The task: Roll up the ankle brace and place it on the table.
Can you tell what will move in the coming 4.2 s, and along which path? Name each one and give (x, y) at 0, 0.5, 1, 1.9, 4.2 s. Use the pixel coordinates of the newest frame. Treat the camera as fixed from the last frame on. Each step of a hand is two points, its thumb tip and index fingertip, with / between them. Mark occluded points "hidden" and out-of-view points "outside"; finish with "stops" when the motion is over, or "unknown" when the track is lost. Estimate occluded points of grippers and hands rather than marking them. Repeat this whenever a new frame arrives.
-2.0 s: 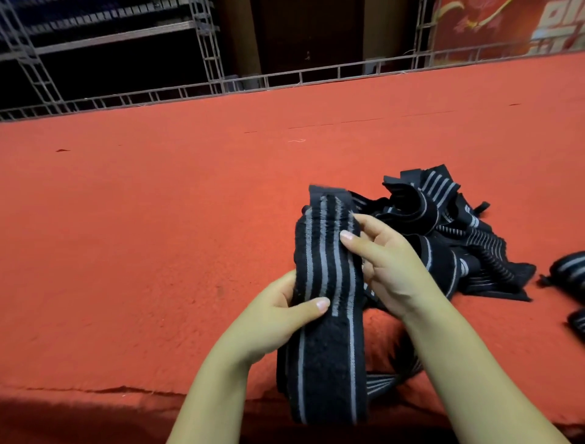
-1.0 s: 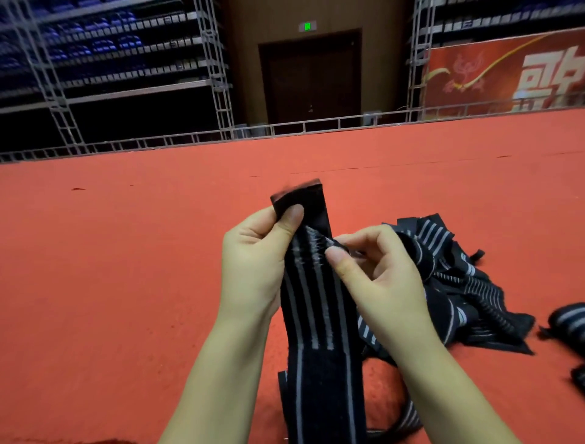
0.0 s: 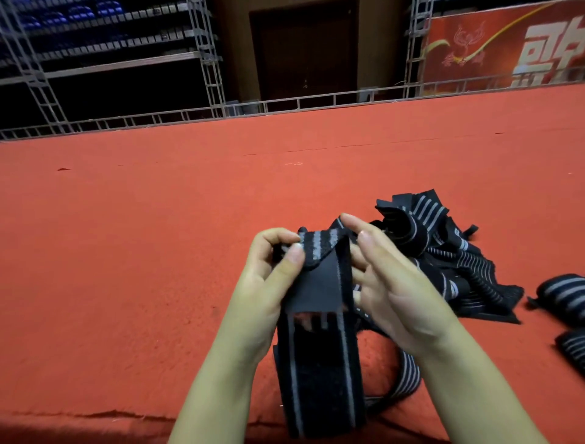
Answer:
black ankle brace with wide gray stripes: (318, 325) (325, 316) (335, 305) (325, 300) (366, 301)
left hand: (303, 249)/(305, 243) (330, 273)/(316, 236) (335, 279)/(335, 257) (316, 281)/(293, 220) (367, 328)/(335, 264)
right hand: (349, 235)/(330, 218) (336, 259)/(340, 229) (349, 251)/(351, 222) (342, 264)/(337, 224) (366, 298)/(379, 258)

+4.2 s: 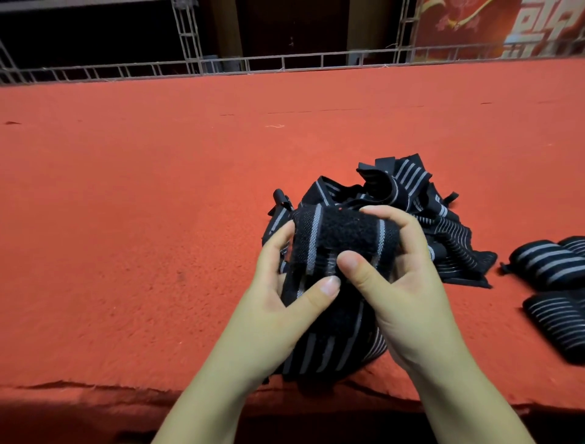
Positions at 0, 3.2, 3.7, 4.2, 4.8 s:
black ankle brace with wide gray stripes: (338, 261) (303, 298) (325, 292) (341, 264) (309, 285)
left hand: (338, 291)/(307, 221) (307, 275)/(289, 224) (303, 322)/(305, 227) (324, 297)/(314, 258) (301, 288)/(303, 256)
right hand: (339, 258)/(357, 212) (343, 264)/(325, 250) (336, 296)/(332, 253) (340, 294)/(374, 222) (324, 323)/(318, 275)

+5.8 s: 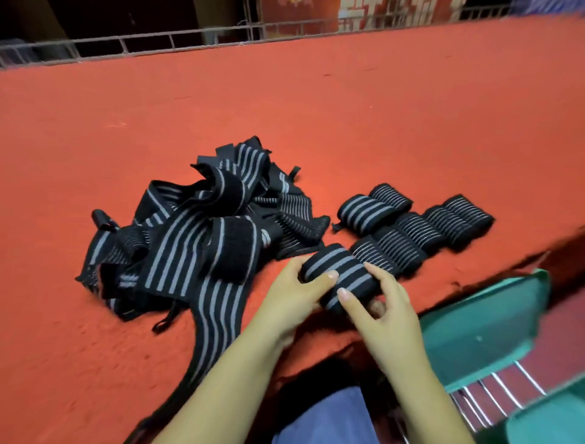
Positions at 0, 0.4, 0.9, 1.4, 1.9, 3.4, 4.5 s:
black ankle brace with thin pinstripes: (296, 218) (296, 218) (296, 218) (290, 215) (225, 156) (71, 312) (118, 321)
left hand: (334, 275)/(329, 264) (333, 270)/(327, 263) (325, 262)/(307, 244) (237, 247)/(232, 235) (173, 156)/(145, 117) outside (70, 287)/(75, 279)
right hand: (335, 294)/(356, 264) (338, 293)/(357, 262) (337, 263)/(344, 241) (288, 207)/(291, 206) (208, 127)/(206, 125) (122, 302)/(111, 291) (100, 326)/(107, 268)

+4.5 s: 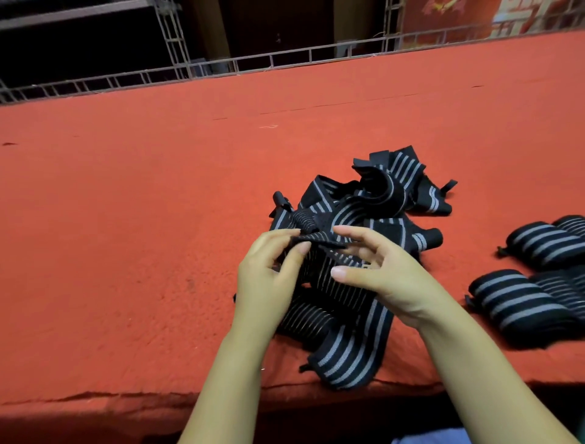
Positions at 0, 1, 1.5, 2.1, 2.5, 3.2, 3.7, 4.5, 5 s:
black ankle brace with thin pinstripes: (324, 279) (280, 296) (343, 247) (349, 233) (358, 225) (329, 241) (286, 239) (328, 237) (329, 271)
left hand: (303, 244)/(308, 239) (217, 228)/(224, 242) (204, 234)/(210, 213) (297, 227)/(300, 227) (267, 227)/(283, 214) (297, 191)/(328, 215) (253, 207)/(271, 213) (259, 218)/(267, 193) (297, 238)/(312, 222)
right hand: (327, 278)/(329, 236) (286, 325)/(283, 279) (372, 225)/(367, 208) (373, 207)/(351, 186) (392, 202)/(363, 176) (334, 224)/(333, 196) (290, 265)/(289, 239) (369, 203)/(367, 200) (352, 228)/(353, 216)

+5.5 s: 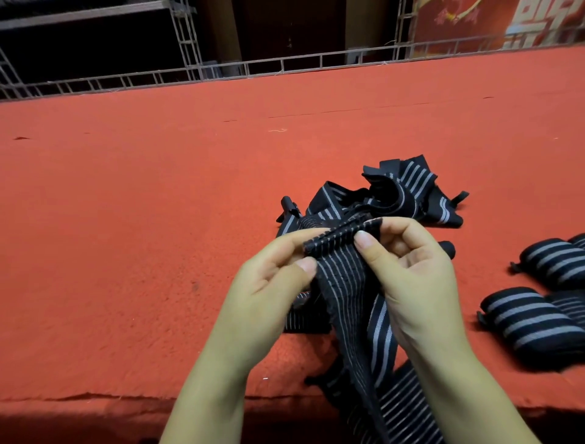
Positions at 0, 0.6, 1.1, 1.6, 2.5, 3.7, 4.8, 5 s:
black ankle brace with thin pinstripes: (344, 279) (325, 287) (322, 279) (308, 299) (329, 308) (318, 343) (349, 397) (344, 406)
left hand: (328, 269)/(339, 237) (310, 241)/(320, 232) (308, 232)/(321, 238) (285, 214)/(291, 261) (309, 252)/(326, 277) (289, 298)/(316, 320) (339, 395)/(339, 370) (335, 380)/(329, 390)
right hand: (357, 237)/(363, 227) (335, 238)/(339, 233) (340, 228)/(335, 204) (316, 260)/(306, 245) (341, 262)/(338, 248) (327, 290)/(322, 278) (365, 378)/(357, 353) (357, 377)/(358, 363)

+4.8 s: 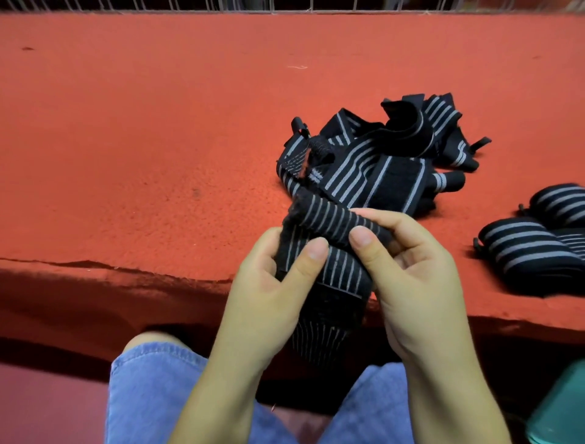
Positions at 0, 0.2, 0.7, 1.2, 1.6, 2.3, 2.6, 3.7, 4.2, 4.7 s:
black ankle brace with thin pinstripes: (334, 252) (328, 262) (307, 275) (320, 265) (333, 253) (316, 270) (321, 268) (315, 267) (331, 256) (339, 246)
left hand: (325, 243)/(327, 236) (323, 237)/(315, 258) (300, 225)/(306, 259) (299, 239)/(312, 233) (318, 243)/(323, 251) (301, 235)/(321, 251) (299, 244)/(313, 241) (293, 232)/(306, 259) (327, 254)/(319, 236) (322, 258)/(330, 256)
right hand: (353, 232)/(348, 213) (345, 237)/(348, 219) (320, 257)/(316, 235) (336, 247)/(328, 240) (345, 236)/(357, 217) (335, 250)/(323, 219) (330, 256)/(321, 243) (317, 280)/(323, 230) (343, 243)/(338, 217) (334, 249)/(357, 212)

